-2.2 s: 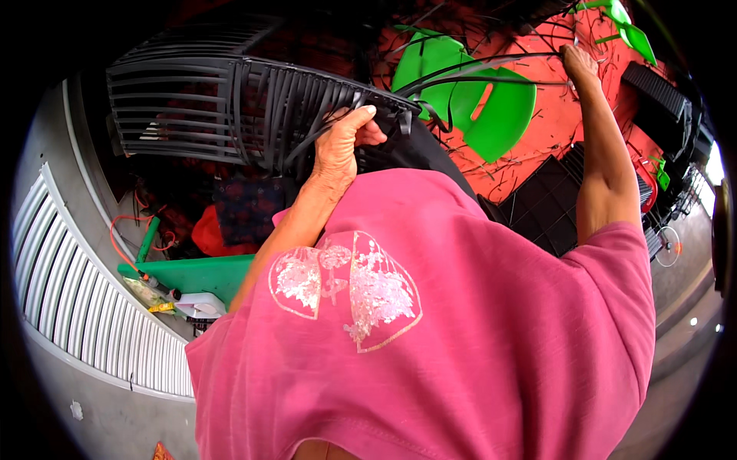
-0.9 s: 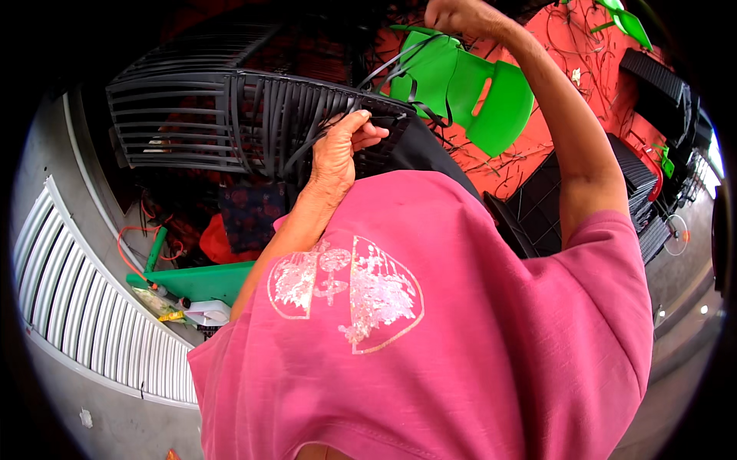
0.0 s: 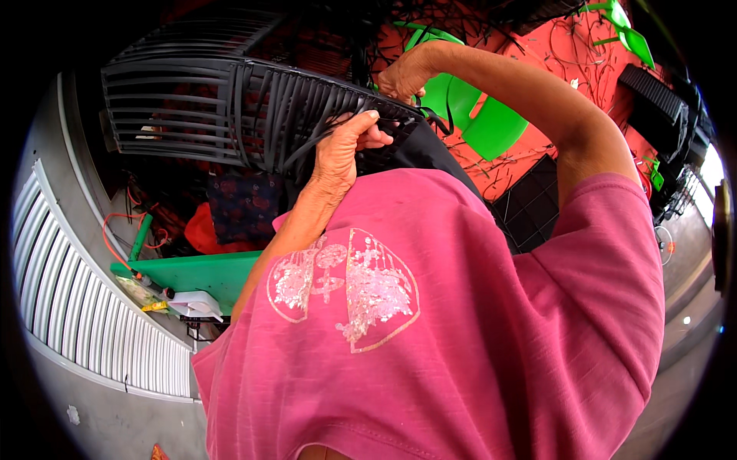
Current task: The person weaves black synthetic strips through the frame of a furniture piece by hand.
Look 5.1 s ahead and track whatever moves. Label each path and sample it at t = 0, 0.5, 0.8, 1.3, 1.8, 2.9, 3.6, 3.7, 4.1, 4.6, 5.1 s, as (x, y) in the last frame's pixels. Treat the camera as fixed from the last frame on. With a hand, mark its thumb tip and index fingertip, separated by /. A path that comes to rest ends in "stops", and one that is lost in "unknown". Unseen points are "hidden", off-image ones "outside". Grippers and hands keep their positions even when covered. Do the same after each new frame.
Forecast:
black slatted furniture frame: (240, 109) (237, 106) (237, 108) (237, 102) (237, 88) (244, 95) stops
left hand: (371, 114)/(373, 125) (370, 111)/(372, 125) (370, 113)/(372, 128) (382, 113)/(381, 125) (408, 97)/(394, 105) (392, 104)/(388, 112) (391, 109)/(386, 118) (391, 110)/(385, 119) (394, 107)/(386, 119) (388, 111)/(395, 112) (396, 122)/(405, 107)
right hand: (411, 110)/(398, 114) (406, 107)/(397, 109) (391, 101)/(383, 105) (389, 92)/(391, 92) (396, 71)/(393, 65) (420, 101)/(415, 92) (415, 102)/(423, 97) (414, 104)/(424, 99) (419, 96)/(415, 89) (411, 107)/(406, 96) (410, 94)/(407, 90)

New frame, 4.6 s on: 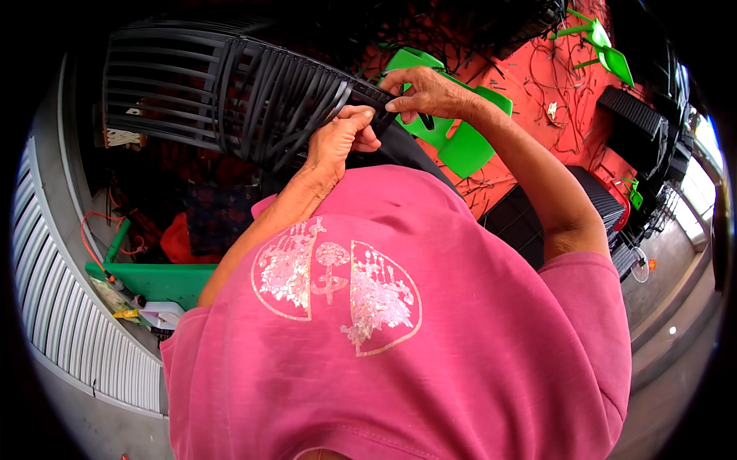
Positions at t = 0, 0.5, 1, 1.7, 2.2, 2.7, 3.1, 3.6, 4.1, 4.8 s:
black slatted furniture frame: (235, 92) (229, 96) (235, 90) (238, 84) (220, 88) (221, 84) (212, 94) (213, 58) stops
bundle of black synthetic strips: (313, 101) (310, 101) (309, 104) (307, 98) (308, 81) (309, 79) (304, 86) (303, 146) (277, 144) (195, 244)
left hand: (368, 113)/(374, 115) (374, 120)/(384, 110) (381, 130)/(383, 116) (379, 145)/(379, 111) (332, 132)/(302, 104) (299, 126)/(293, 111) (303, 131)/(285, 107) (293, 209)/(293, 192) (239, 232)/(239, 217) (182, 259)/(174, 248)
right hand: (389, 108)/(386, 100) (389, 95)/(387, 94) (375, 99)/(380, 109) (391, 69)/(390, 70) (375, 86)/(377, 63) (378, 79)/(379, 59) (333, 139)/(299, 114) (319, 97)/(311, 94) (239, 250)/(189, 247) (234, 263)/(237, 239)

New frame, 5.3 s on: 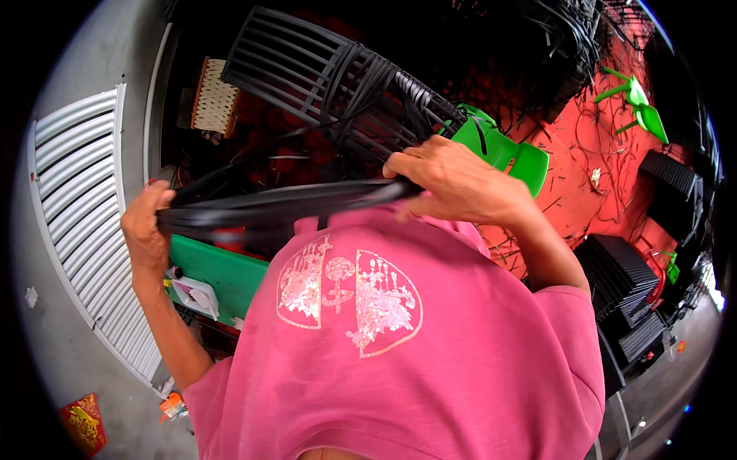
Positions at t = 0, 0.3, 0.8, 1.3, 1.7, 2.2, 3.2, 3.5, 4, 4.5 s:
bundle of black synthetic strips: (282, 204) (310, 228) (368, 169) (421, 109) (444, 160) (420, 198) (402, 170) (392, 189) (399, 86) (461, 53)
left hand: (166, 193)/(165, 184) (287, 199)/(265, 211) (321, 158)/(317, 160) (289, 188)/(283, 175) (372, 187)/(365, 191) (400, 209)/(401, 200) (393, 179)/(384, 172) (371, 190)/(359, 184) (311, 80)/(321, 80) (432, 67)/(441, 69)
right hand: (401, 215)/(400, 173) (339, 261)/(320, 194) (352, 212)/(321, 88) (608, 110)/(608, 107) (570, 135)/(549, 83) (442, 207)/(430, 192) (398, 188)/(413, 199) (399, 199)/(419, 209) (409, 110)/(415, 101) (465, 72)/(471, 75)

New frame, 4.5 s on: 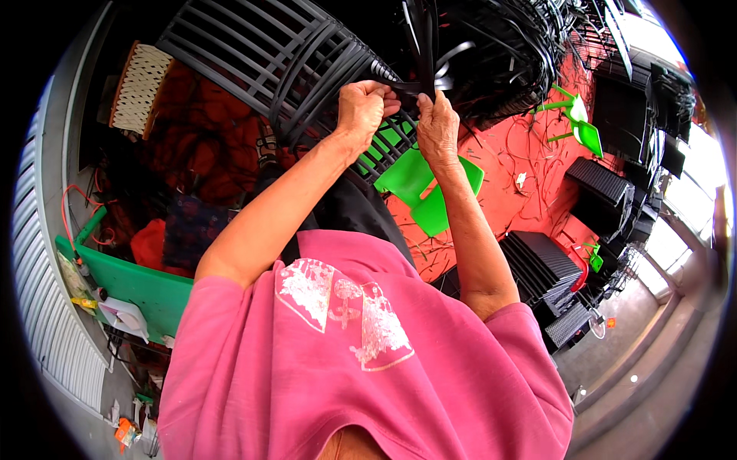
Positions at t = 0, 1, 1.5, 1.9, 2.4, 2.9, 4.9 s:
black slatted furniture frame: (294, 71) (294, 71) (294, 71) (294, 71) (294, 71) (293, 92) (275, 93)
bundle of black synthetic strips: (421, 75) (401, 81) (389, 73) (387, 81) (379, 93) (373, 98) (361, 182)
left hand: (386, 86)/(395, 89) (381, 78)/(382, 80) (395, 89)/(389, 88) (391, 91)/(388, 96) (379, 103)/(382, 107) (368, 106)/(369, 111) (321, 154)/(327, 158)
right hand: (420, 96)/(425, 99) (390, 106)/(386, 91) (405, 103)/(396, 78) (400, 106)/(394, 91) (394, 111)/(385, 104) (385, 110)/(380, 110) (338, 165)/(327, 170)

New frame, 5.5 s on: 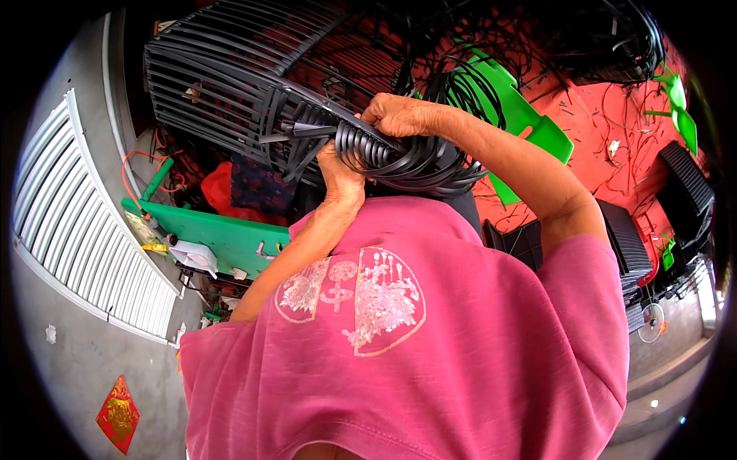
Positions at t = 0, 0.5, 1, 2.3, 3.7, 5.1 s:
black slatted furniture frame: (272, 98) (275, 99) (275, 102) (276, 99) (262, 123) (267, 112)
bundle of black synthetic strips: (409, 164) (449, 110) (361, 153) (397, 105) (347, 122) (338, 108)
left hand: (353, 131)/(357, 132) (355, 140)/(355, 127) (361, 141)/(362, 131) (369, 155)/(369, 152) (361, 142)/(359, 144) (369, 136)/(374, 135)
right hand: (378, 140)/(363, 140) (644, 99)/(649, 89) (504, 97)/(487, 47) (477, 16)/outside (374, 146)/(373, 129) (367, 111)/(361, 102)

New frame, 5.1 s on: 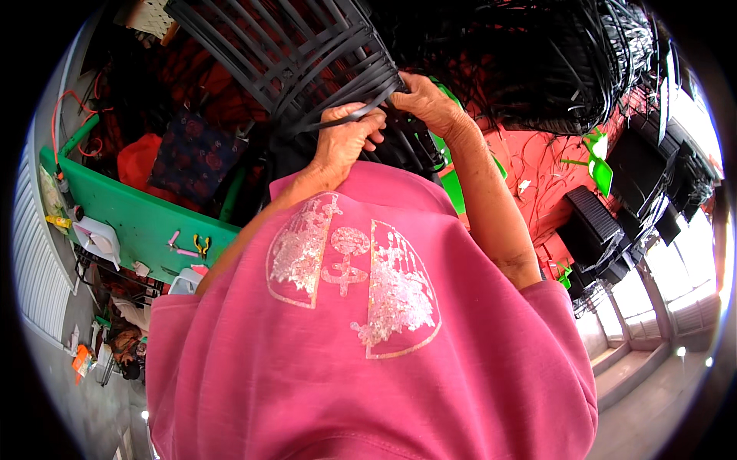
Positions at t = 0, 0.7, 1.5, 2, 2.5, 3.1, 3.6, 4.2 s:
black slatted furniture frame: (297, 60) (306, 64) (301, 60) (300, 37) (288, 39) (365, 60) stops
bundle of black synthetic strips: (359, 86) (367, 94) (357, 95) (363, 83) (329, 77) (285, 128) (190, 94) outside
left hand: (383, 119)/(385, 120) (386, 118)/(393, 118) (376, 140)/(373, 145) (370, 126)/(354, 61) (330, 123)/(334, 94) (280, 186)/(305, 113) (43, 181)/(42, 164) unknown
right hand: (389, 97)/(376, 89) (407, 116)/(409, 100) (386, 116)/(394, 84) (407, 115)/(404, 84) (339, 130)/(320, 97) (312, 110)/(284, 64) (367, 114)/(358, 69) (555, 36)/outside

